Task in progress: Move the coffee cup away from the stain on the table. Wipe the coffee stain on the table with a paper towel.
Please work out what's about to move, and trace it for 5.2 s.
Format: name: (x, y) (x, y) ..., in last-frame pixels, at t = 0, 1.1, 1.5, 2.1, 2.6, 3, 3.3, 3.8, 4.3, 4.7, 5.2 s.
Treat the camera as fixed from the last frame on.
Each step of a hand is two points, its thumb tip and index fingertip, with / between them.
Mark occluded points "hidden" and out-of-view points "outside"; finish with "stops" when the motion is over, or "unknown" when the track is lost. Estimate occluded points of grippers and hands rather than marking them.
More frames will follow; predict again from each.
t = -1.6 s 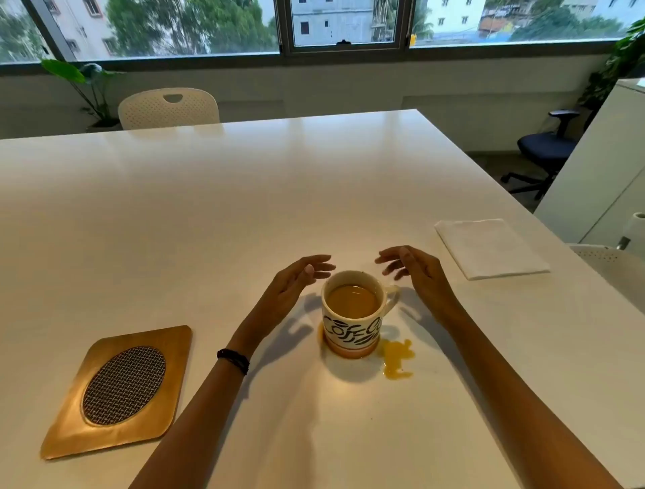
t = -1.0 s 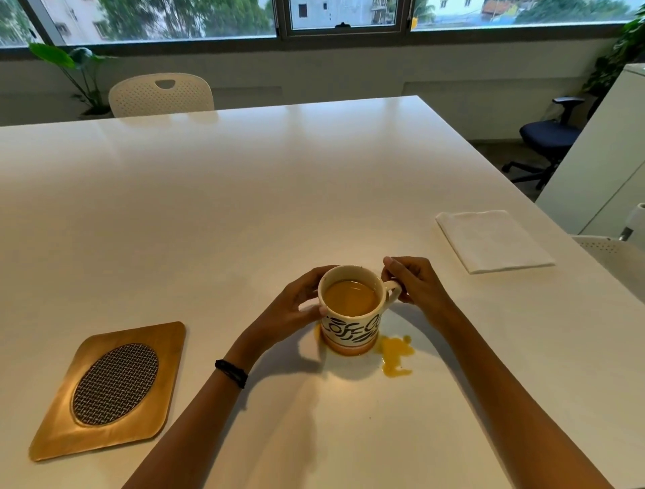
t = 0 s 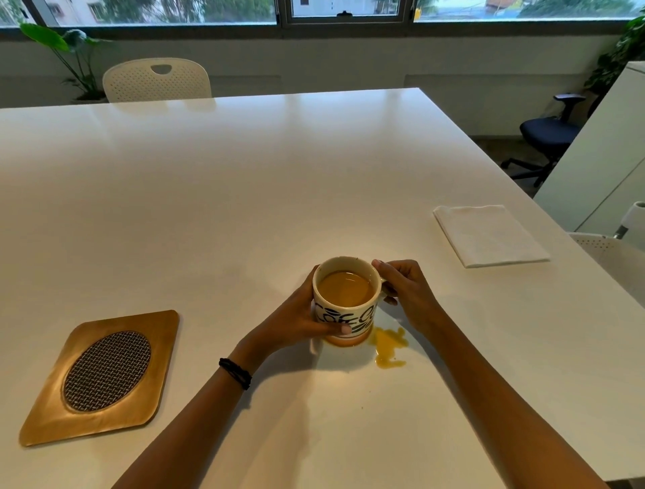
patterned coffee mug: (347, 301) (376, 235) (396, 205) (400, 192) (400, 191) (401, 191) (398, 197) stops
white paper towel: (490, 234) (490, 234) (490, 234) (490, 234) (490, 234) (490, 234) (490, 234) (490, 234) (499, 231) (500, 228) (485, 221)
left hand: (356, 324)/(346, 268) (371, 257)/(376, 214) (392, 225)/(394, 182) (396, 213)/(399, 176) (393, 214)/(396, 179) (390, 217)/(392, 180) (366, 218)/(367, 200) (327, 238)/(326, 222) (318, 246)/(317, 230) stops
right hand: (373, 259)/(373, 289) (404, 206)/(399, 229) (420, 179)/(413, 199) (424, 178)/(416, 190) (422, 180)/(419, 193) (431, 173)/(423, 187) (456, 195)/(455, 194) (447, 238)/(457, 229) (446, 233)/(461, 230) (453, 229)/(461, 231) (468, 219)/(473, 224)

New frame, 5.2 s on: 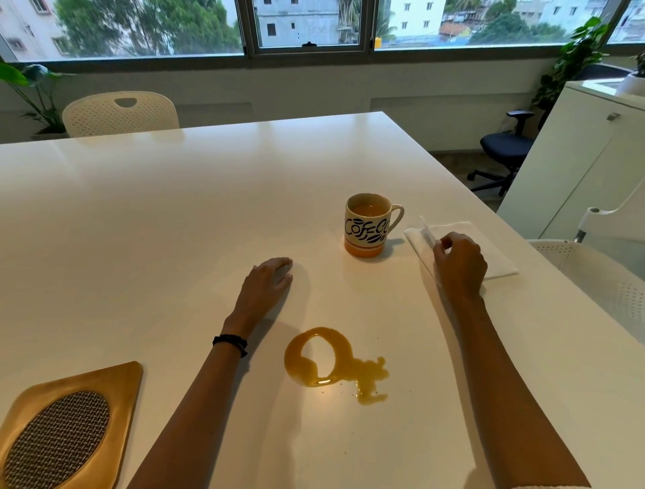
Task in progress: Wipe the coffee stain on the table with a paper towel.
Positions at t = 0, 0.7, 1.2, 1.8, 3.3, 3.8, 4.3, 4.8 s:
white paper towel: (453, 239) (384, 220) (344, 242) (344, 256) (329, 282) (310, 322) (311, 332) (305, 334)
left hand: (290, 273)/(290, 260) (335, 245)/(348, 241) (335, 239)/(354, 246) (344, 254)/(348, 249) (254, 304)/(257, 286) (257, 311)/(260, 289) stops
right hand: (437, 239)/(442, 242) (397, 205)/(398, 203) (362, 226)/(361, 221) (366, 236)/(367, 236) (338, 289)/(332, 276) (316, 323)/(311, 307) (318, 344)/(305, 330) (315, 346)/(299, 334)

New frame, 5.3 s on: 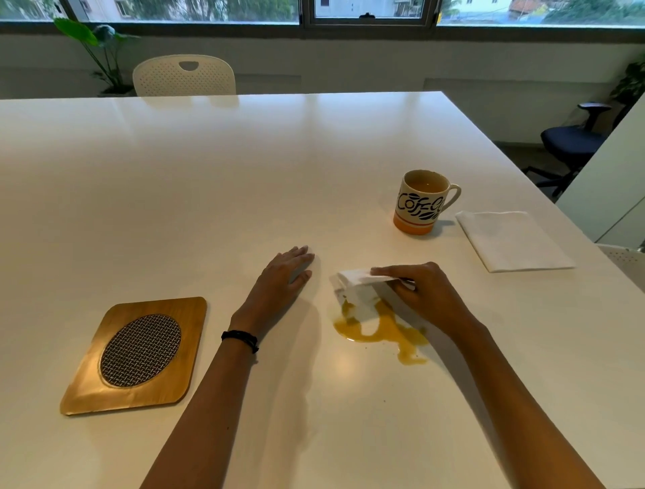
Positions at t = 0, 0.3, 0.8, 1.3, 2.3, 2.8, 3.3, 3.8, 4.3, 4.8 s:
white paper towel: (368, 279) (370, 287) (353, 314) (372, 288) (385, 288) (392, 313) (415, 307) (411, 327) (421, 300) (393, 326)
right hand: (383, 283)/(373, 269) (374, 293)/(359, 280) (368, 317)/(345, 312) (380, 294)/(365, 279) (400, 292)/(386, 278) (394, 328)/(374, 312) (427, 312)/(407, 298) (403, 339)/(386, 316) (430, 310)/(412, 292) (384, 333)/(366, 314)

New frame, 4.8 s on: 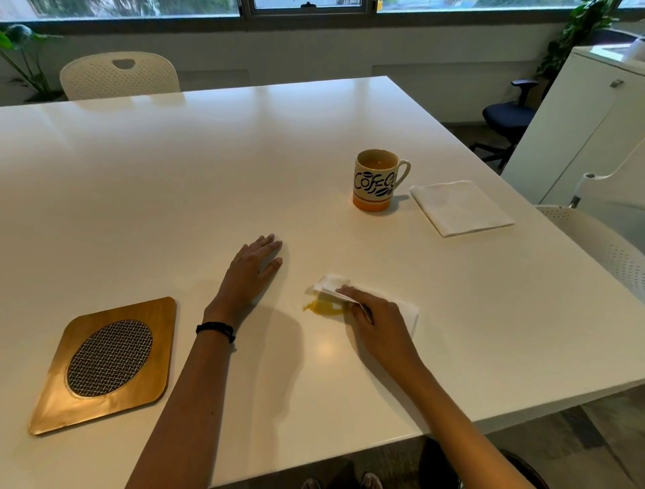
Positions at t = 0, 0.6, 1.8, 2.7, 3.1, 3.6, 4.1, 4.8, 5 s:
white paper towel: (361, 295) (343, 265) (383, 327) (337, 325) (351, 300) (323, 262) (273, 294) (341, 267) (352, 255)
left hand: (277, 256)/(278, 237) (278, 256)/(278, 237) (278, 257)/(279, 237) (278, 257)/(278, 238) (277, 258)/(278, 238) (266, 251)/(271, 237) (252, 252)/(262, 239) stops
right hand: (353, 303)/(335, 288) (351, 270)/(335, 257) (399, 326)/(377, 322) (340, 345)/(327, 312) (364, 293)/(348, 290) (335, 268)/(324, 278) (289, 291)/(279, 300) (364, 262)/(342, 256) (365, 241)/(346, 236)

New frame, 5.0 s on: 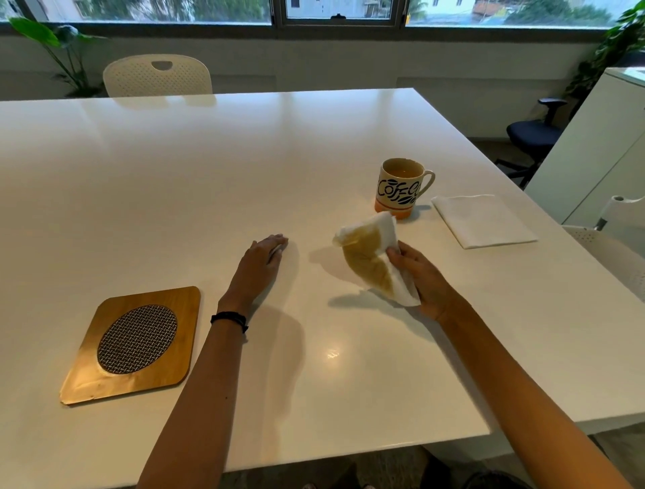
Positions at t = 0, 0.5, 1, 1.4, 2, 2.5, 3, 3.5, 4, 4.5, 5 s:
white paper towel: (375, 258) (333, 313) (371, 233) (364, 242) (340, 259) (344, 247) (394, 221) (446, 189) (425, 187) (417, 209) (423, 203)
left hand: (278, 250)/(286, 238) (287, 249)/(295, 239) (322, 235)/(358, 248) (340, 254)/(352, 251) (320, 242)/(341, 250) (340, 241)/(345, 235) (364, 218)/(358, 192) (397, 203)/(390, 169) (401, 201)/(397, 168) (403, 201)/(398, 167) (411, 200)/(397, 166)
right hand: (390, 246)/(370, 240) (346, 305)/(329, 305) (381, 224)/(358, 212) (371, 241)/(372, 220) (361, 265)/(345, 250) (371, 239)/(364, 228) (398, 222)/(400, 210) (443, 191)/(456, 183) (421, 181)/(427, 172) (417, 200)/(411, 202) (424, 194)/(419, 193)

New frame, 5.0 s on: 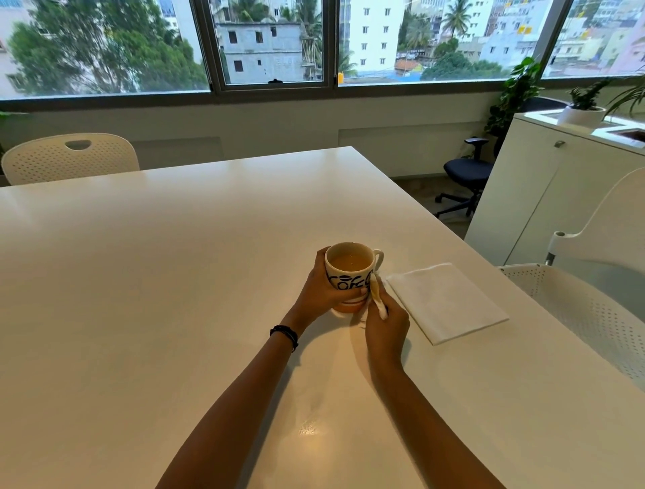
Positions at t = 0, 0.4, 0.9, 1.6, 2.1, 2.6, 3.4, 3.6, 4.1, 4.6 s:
patterned coffee mug: (350, 277) (350, 272) (347, 257) (338, 250) (334, 248) (334, 245) (326, 251) (327, 251) (323, 254) (327, 259)
white paper towel: (377, 296) (388, 297) (364, 295) (353, 285) (331, 296) (372, 292) (345, 292) (347, 291) (327, 300) (337, 328)
left hand: (363, 292)/(341, 251) (366, 285)/(340, 245) (360, 267)/(334, 230) (352, 260)/(324, 224) (347, 257)/(321, 221) (348, 256)/(322, 219) (341, 261)/(312, 224) (341, 260)/(313, 224) (335, 263)/(308, 227) (340, 268)/(315, 232)
right hand: (376, 288)/(370, 283) (391, 283)/(394, 274) (374, 276)/(366, 274) (354, 274)/(350, 268) (332, 284)/(330, 274) (365, 282)/(363, 277) (346, 295)/(333, 286) (349, 293)/(331, 287) (327, 301)/(314, 296) (335, 323)/(319, 323)

